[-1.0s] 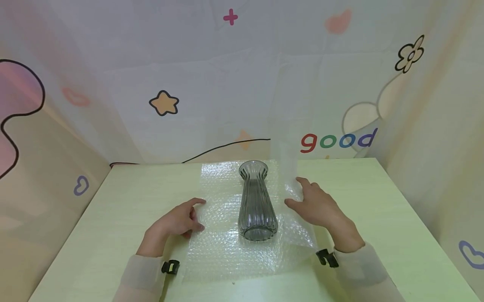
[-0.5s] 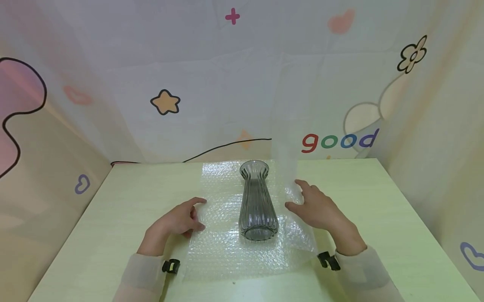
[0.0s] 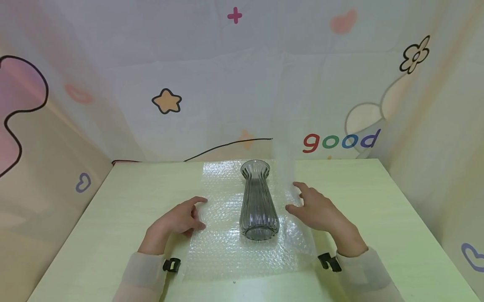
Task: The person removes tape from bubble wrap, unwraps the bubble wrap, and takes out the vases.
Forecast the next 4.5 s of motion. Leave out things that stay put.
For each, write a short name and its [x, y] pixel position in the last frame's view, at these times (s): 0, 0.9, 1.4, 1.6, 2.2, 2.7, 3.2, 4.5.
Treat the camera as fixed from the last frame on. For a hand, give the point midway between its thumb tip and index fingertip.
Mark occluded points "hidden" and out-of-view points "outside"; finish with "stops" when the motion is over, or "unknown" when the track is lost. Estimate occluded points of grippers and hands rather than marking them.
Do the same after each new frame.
right hand: [289, 192] [294, 193] [297, 194] [298, 194] [301, 195] [304, 196] [307, 197] [309, 200]

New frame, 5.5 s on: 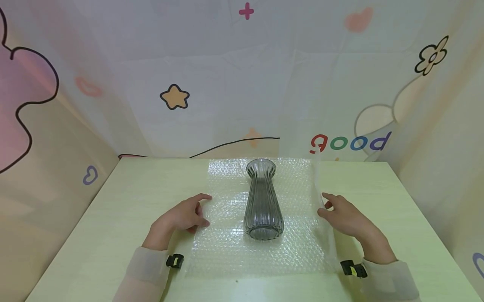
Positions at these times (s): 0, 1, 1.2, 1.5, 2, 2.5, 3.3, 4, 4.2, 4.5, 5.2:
right hand: [318, 199] [319, 200] [320, 200] [321, 199] [323, 199] [328, 199] [332, 200] [336, 200] [337, 199] [337, 195] [341, 195]

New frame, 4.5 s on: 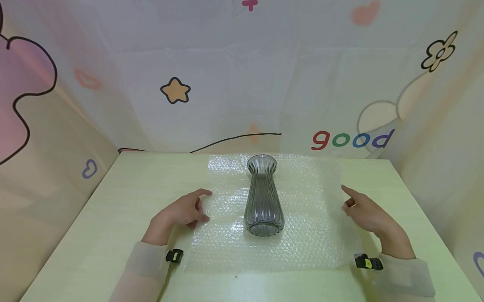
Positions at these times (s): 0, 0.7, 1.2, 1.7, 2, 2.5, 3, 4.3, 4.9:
right hand: [338, 193] [343, 192] [342, 193] [342, 198] [341, 200] [340, 203] stops

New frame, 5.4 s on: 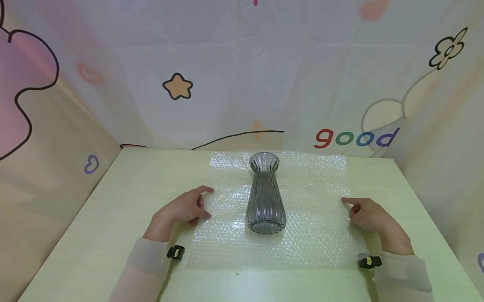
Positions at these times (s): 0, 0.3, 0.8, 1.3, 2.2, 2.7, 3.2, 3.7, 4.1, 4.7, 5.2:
left hand: [217, 200] [217, 200] [217, 200] [217, 200] [217, 200] [213, 199] [211, 193] [208, 180] [216, 179] [226, 181] [235, 184]
right hand: [342, 205] [344, 205] [343, 206] [343, 205] [343, 205] [342, 204] [342, 202] [339, 197] [331, 192] [319, 189] [309, 189]

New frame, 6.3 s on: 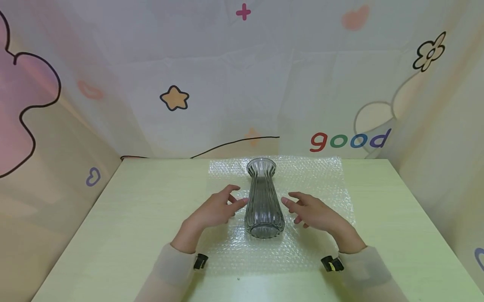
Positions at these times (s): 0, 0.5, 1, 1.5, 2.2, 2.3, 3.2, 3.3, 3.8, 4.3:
ribbed gray glass vase: [263, 199] [263, 199] [263, 199] [263, 199] [264, 199] [264, 199] [264, 198] [264, 197] [264, 195] [264, 188]
left hand: [247, 191] [252, 190] [255, 191] [257, 190] [263, 191] [264, 191] [264, 190] [265, 189] stops
right hand: [284, 195] [277, 194] [275, 193] [272, 192] [271, 191] [270, 192] [271, 190] [271, 190] stops

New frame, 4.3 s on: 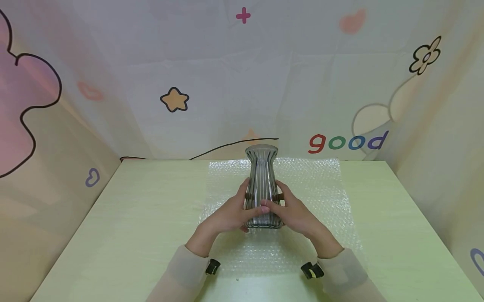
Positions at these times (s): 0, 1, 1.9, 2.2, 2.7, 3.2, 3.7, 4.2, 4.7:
ribbed gray glass vase: [263, 189] [263, 183] [262, 181] [261, 181] [262, 181] [260, 180] [252, 179] [241, 177] [231, 175]
left hand: [261, 187] [263, 188] [261, 190] [261, 189] [259, 189] [256, 189] [248, 188] [241, 186] [233, 184]
right hand: [269, 187] [267, 186] [267, 190] [267, 189] [267, 188] [265, 188] [258, 187] [248, 185] [240, 184]

